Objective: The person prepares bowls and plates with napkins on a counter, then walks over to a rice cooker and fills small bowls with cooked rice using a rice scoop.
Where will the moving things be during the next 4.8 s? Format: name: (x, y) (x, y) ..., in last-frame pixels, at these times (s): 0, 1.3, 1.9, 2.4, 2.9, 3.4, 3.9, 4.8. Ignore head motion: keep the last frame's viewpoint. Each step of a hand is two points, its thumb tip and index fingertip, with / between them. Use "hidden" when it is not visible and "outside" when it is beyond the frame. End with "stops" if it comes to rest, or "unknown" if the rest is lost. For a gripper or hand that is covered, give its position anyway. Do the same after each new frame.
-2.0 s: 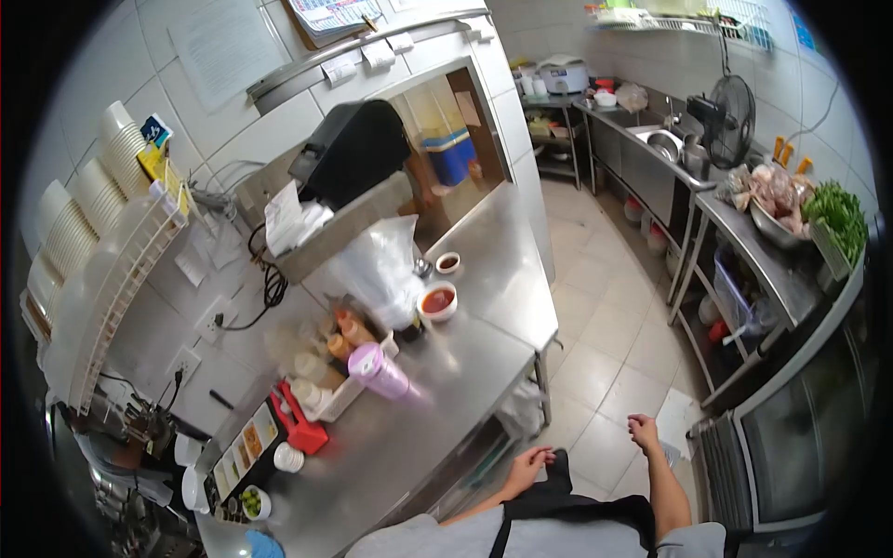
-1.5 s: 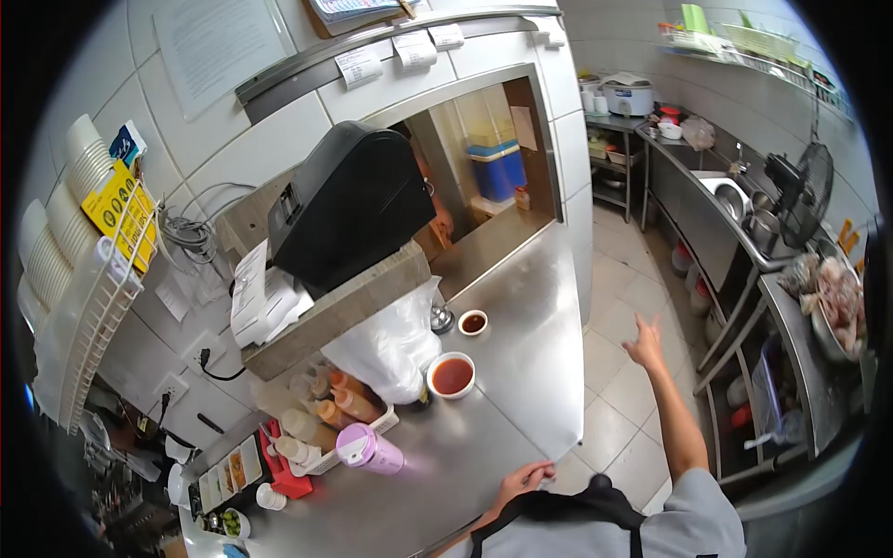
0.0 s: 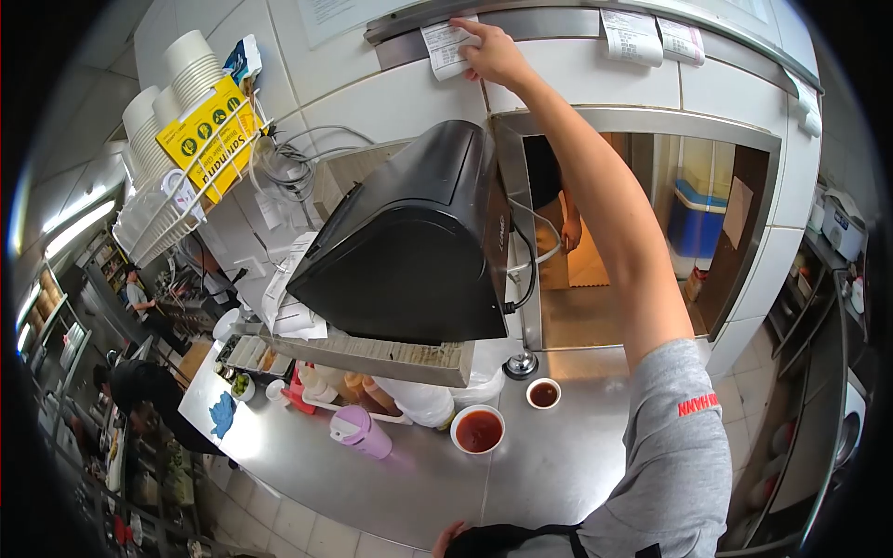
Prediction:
white order ticket: (631, 38) (514, 44) (525, 37) (518, 49) stops
pink-edged order ticket: (681, 42) (681, 42) (681, 42) (679, 40) (618, 32) (603, 31) (603, 31) hidden
left hand: (462, 523)/(465, 515) (452, 535)/(461, 526) (457, 526)/(459, 520) (468, 526)/(467, 524) (475, 525)/(474, 523) (471, 524)/(470, 521) (468, 530)/(472, 529) (497, 528)/(508, 528)
right hand: (463, 49)/(451, 24) (523, 41)/(525, 17) (465, 57)/(450, 40) (649, 39)/(653, 19) (597, 44)/(599, 22) (640, 60)/(642, 34) (659, 389)/(668, 376) (657, 387)/(653, 386)

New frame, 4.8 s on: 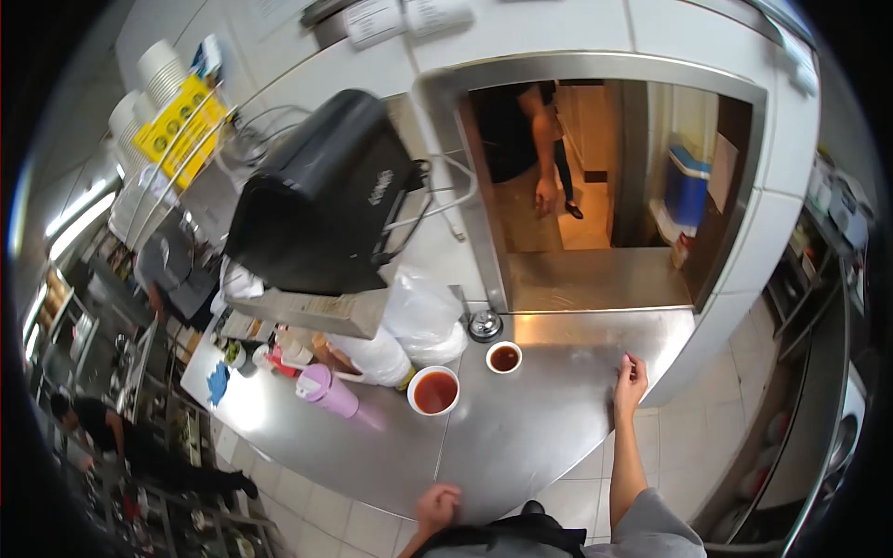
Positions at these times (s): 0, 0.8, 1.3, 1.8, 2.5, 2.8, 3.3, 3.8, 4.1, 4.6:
left hand: (448, 494)/(459, 495) (618, 397)/(618, 404) (605, 329)/(604, 321) (646, 369)/(634, 347) (603, 462)/(605, 442) stops
right hand: (626, 359)/(623, 358) (634, 361)/(626, 367) (685, 328)/(664, 318) (636, 355)/(628, 344) unknown

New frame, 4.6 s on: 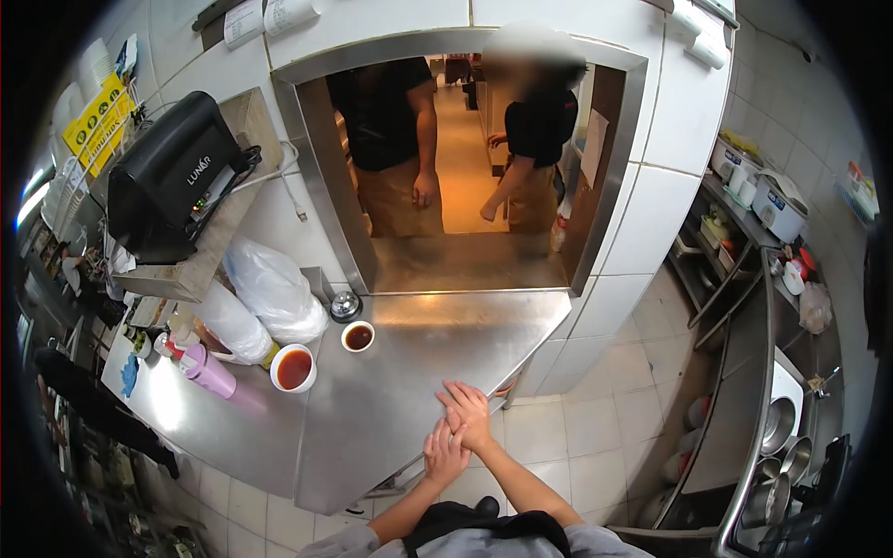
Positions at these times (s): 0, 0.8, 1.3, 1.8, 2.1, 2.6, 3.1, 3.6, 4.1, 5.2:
left hand: (465, 445)/(463, 425) (463, 444)/(469, 423) (464, 446)/(467, 424) (468, 443)/(462, 421) (467, 445)/(460, 424) (468, 445)/(460, 425) (470, 441)/(461, 423) (470, 441)/(459, 424) (457, 437)/(448, 420) (415, 497)/(422, 481)
right hand: (449, 408)/(441, 393) (226, 285)/(222, 254) (381, 399)/(366, 388) (421, 426)/(423, 423) (424, 424)/(426, 423) (425, 424)/(427, 422) (426, 426)/(429, 424) (428, 425)/(430, 425) (427, 424)/(429, 424) (423, 416)/(423, 419)

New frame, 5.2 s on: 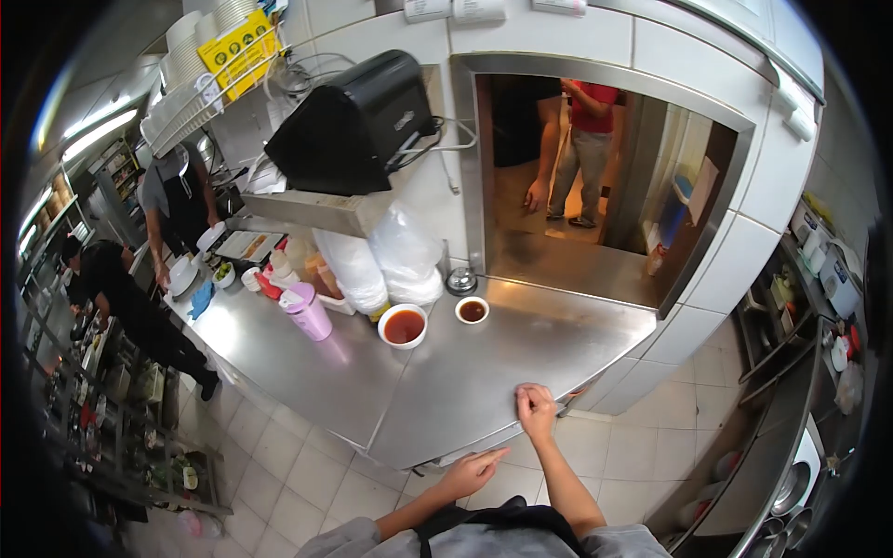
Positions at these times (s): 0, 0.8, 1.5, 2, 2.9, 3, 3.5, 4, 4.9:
small white bowl: hidden hidden hidden (828, 251) (822, 243) (823, 240) (811, 245) (806, 244) (810, 259)
left hand: (495, 464)/(506, 450) (622, 459)/(627, 459) (730, 387)/(729, 387) (731, 351)/(727, 353) (789, 251)/(789, 253) (797, 250)/(797, 253) (802, 247)/(803, 254) (801, 243)/(801, 249) (794, 237)/(794, 248)
right hand: (524, 391)/(522, 393) (619, 464)/(625, 458) (730, 426)/(727, 430) (774, 371)/(772, 376) (817, 253)/(819, 254) (819, 249)/(820, 251) (807, 247)/(808, 254) (801, 243)/(803, 247) (817, 255)/(818, 254)

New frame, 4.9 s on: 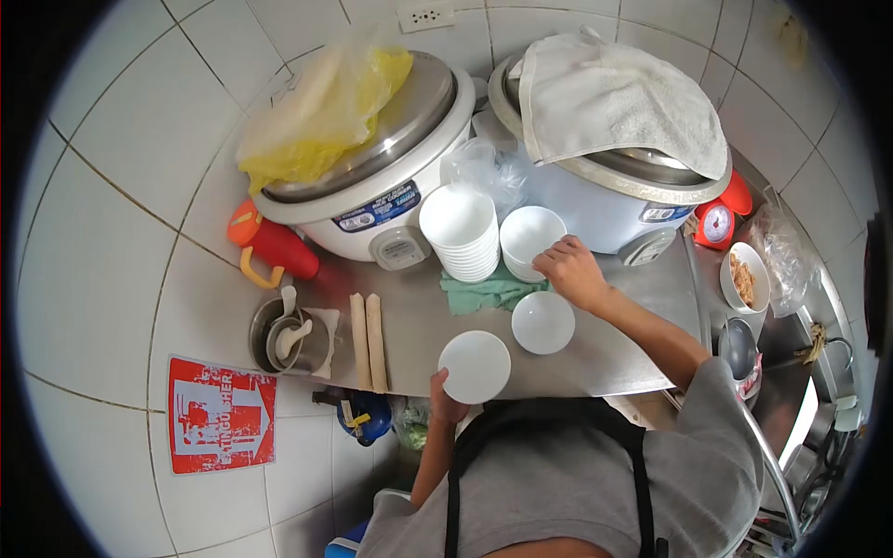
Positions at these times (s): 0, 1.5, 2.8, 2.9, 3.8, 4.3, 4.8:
small white bowl: (474, 367) (442, 373) (501, 376) (495, 379) (436, 412) (500, 133) (558, 75)
small white bowl: (532, 237) (478, 334) stops
metal rice cooker lid covered with white cloth: (618, 105) (672, 99) (732, 311) (730, 307) (727, 272) stops
white plastic rice scoop: (292, 338) (292, 338) (292, 338) (292, 338) (223, 353) (613, 60) (599, 139)
left hand: (441, 368)/(464, 350) (400, 390)/(426, 338) (458, 374)/(486, 351) (446, 380)/(479, 355) (386, 418)/(424, 375) (472, 170)/(459, 129) (576, 73)/(514, 59)
right hand: (542, 268)/(543, 261) (697, 44)/(688, 22) (756, 305)/(761, 282) (756, 290)/(762, 268) (250, 354)/(239, 338) (617, 63)/(608, 58) (609, 136)/(600, 139)

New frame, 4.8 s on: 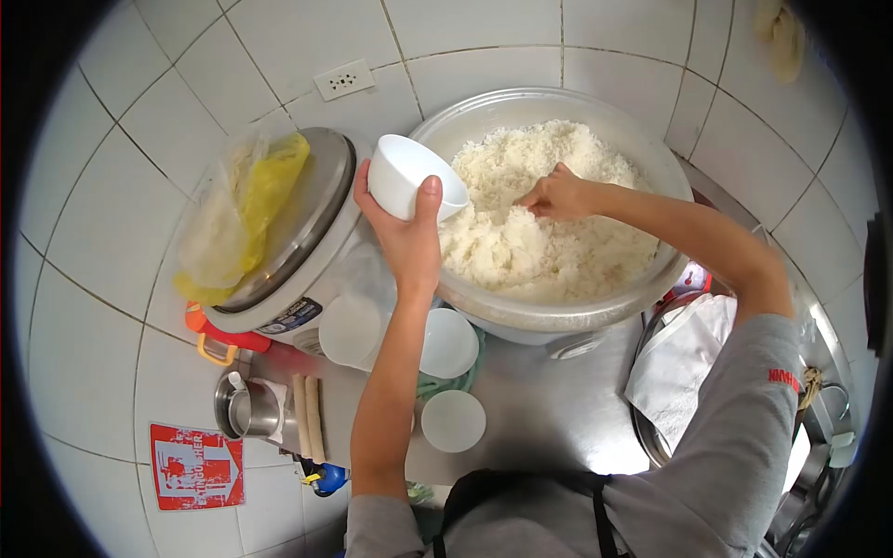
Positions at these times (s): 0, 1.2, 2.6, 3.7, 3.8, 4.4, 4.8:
small white bowl: (416, 180) (429, 173) (454, 179) (452, 163) (449, 161) (439, 164) (461, 166)
white plastic rice scoop: (522, 216) (582, 120) (591, 167) (565, 160) (549, 168) (562, 222) (471, 143)
left hand: (430, 179)/(367, 166) (407, 146)/(409, 153) (436, 152)/(429, 154) (400, 138)/(432, 138) (395, 140)/(428, 139) (380, 146)/(413, 141) (410, 140)/(443, 148)
right hand: (531, 214)/(523, 216) (597, 108)/(587, 104) (600, 171)/(602, 179) (584, 153)/(573, 149) (574, 166)/(562, 160) (577, 224)/(589, 231) (503, 162)/(503, 138)

